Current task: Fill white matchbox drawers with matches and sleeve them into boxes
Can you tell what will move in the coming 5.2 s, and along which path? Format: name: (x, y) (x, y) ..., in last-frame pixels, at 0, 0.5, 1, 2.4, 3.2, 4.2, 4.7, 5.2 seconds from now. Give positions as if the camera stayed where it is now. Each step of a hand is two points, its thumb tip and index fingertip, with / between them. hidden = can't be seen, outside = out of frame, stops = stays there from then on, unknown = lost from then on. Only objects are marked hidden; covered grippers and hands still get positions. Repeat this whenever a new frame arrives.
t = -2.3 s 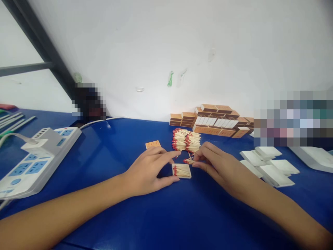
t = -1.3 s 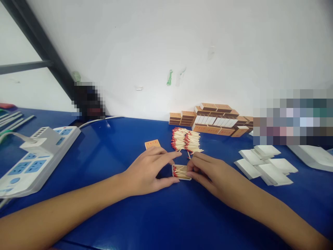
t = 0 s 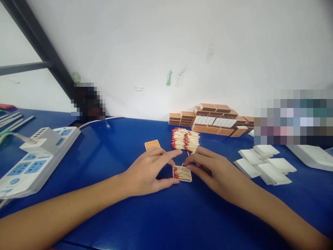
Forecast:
left hand: (179, 181)/(183, 152) (179, 182)/(184, 154) (180, 183)/(184, 158) (179, 185)/(182, 162) (180, 182)/(182, 154) stops
right hand: (191, 165)/(186, 167) (189, 167)/(190, 171) (196, 158)/(200, 158) (199, 156)/(202, 159) (187, 167)/(187, 171) (188, 170)/(188, 175) stops

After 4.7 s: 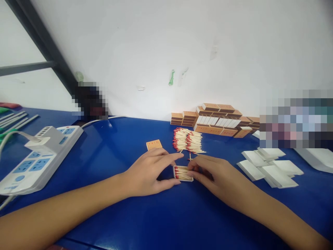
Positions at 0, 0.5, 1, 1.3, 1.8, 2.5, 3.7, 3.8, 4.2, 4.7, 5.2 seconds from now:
orange matchbox sleeve: (154, 145) (154, 145) (154, 145) (154, 145) (154, 145) (154, 145) (154, 145) (154, 145) (154, 145) (154, 145) (162, 154)
left hand: (180, 183)/(184, 156) (181, 184)/(184, 156) (180, 183)/(184, 156) (181, 185)/(184, 157) (181, 185)/(184, 157) (181, 185)/(185, 158) (180, 183)/(182, 158) (180, 183)/(182, 157) (180, 183)/(182, 158) (170, 160)/(166, 139) (165, 159)/(165, 148)
right hand: (191, 171)/(191, 176) (190, 172)/(191, 177) (192, 172)/(196, 177) (192, 175)/(196, 179) (191, 172)/(196, 177) (189, 174)/(189, 179) (192, 172)/(193, 177) (191, 173)/(191, 178) (192, 172)/(194, 179) (212, 146)/(215, 149) (191, 178)/(191, 170)

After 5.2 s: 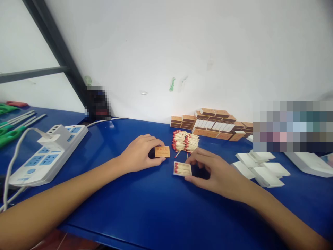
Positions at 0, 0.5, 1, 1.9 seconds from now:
white matchbox drawer: (183, 169) (188, 166) (189, 159) hidden
orange matchbox sleeve: (162, 151) (169, 161) (173, 158) (184, 148)
left hand: (164, 158)/(164, 148) (170, 172)/(176, 157) (172, 171)/(177, 151) (180, 165)/(179, 146)
right hand: (187, 176)/(187, 169) (192, 171)/(188, 162) (192, 163)/(189, 153) (186, 172)/(183, 143)

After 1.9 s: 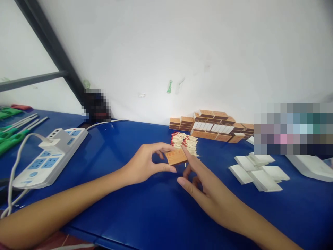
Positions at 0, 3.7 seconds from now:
orange matchbox sleeve: (176, 157) (183, 109)
left hand: (176, 170)/(176, 150) (123, 73)/(144, 94)
right hand: (182, 177)/(180, 148) (308, 124)/outside

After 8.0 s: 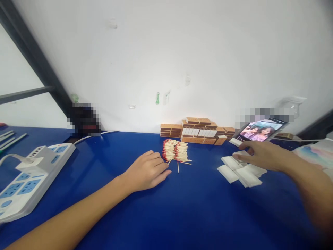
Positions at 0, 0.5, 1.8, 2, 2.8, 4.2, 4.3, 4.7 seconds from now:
left hand: (171, 171)/(167, 169) (180, 198)/(174, 171) (178, 186)/(173, 180) (178, 187)/(173, 180) (178, 187)/(172, 180) (174, 187)/(168, 175) stops

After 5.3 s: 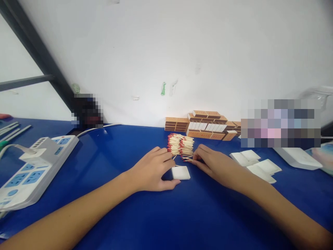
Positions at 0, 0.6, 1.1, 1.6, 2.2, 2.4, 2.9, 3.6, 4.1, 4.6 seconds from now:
small bunch of red-tipped matches: (188, 160) (187, 159) (187, 160) (188, 160) (184, 169) (183, 171) (181, 169) stops
right hand: (192, 160)/(197, 163) (193, 158)/(196, 161) (194, 160)/(197, 163) (194, 158)/(198, 162) (187, 166)/(190, 170) (186, 170)/(187, 168) (192, 167)/(191, 170) (188, 163)/(189, 168) (189, 166)/(190, 170) (185, 167)/(185, 170)

